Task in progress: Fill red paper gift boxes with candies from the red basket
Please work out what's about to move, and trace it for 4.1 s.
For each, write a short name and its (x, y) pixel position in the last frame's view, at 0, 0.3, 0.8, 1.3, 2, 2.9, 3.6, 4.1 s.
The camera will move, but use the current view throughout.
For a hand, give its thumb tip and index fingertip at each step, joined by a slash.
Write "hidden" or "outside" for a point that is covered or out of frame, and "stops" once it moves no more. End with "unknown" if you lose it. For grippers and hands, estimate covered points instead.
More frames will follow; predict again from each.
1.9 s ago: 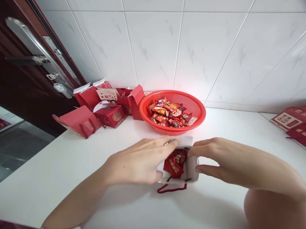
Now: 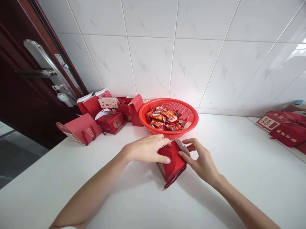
red paper gift box with cord handles: (172, 162) (173, 162) (175, 165) (174, 159) (174, 159) (174, 160) (174, 160) (181, 158)
left hand: (170, 161)/(169, 151) (175, 163)/(170, 147) (172, 176)/(177, 153) (175, 170)/(171, 152) (156, 144)/(161, 136) (170, 166)/(178, 158) (170, 167)/(179, 153) (175, 141)/(183, 126)
right hand: (181, 151)/(183, 146) (181, 157)/(179, 153) (180, 160)/(176, 154) (178, 166)/(175, 148) (179, 165)/(176, 148) (185, 162)/(183, 151) (201, 146)/(194, 136) (181, 140)/(179, 130)

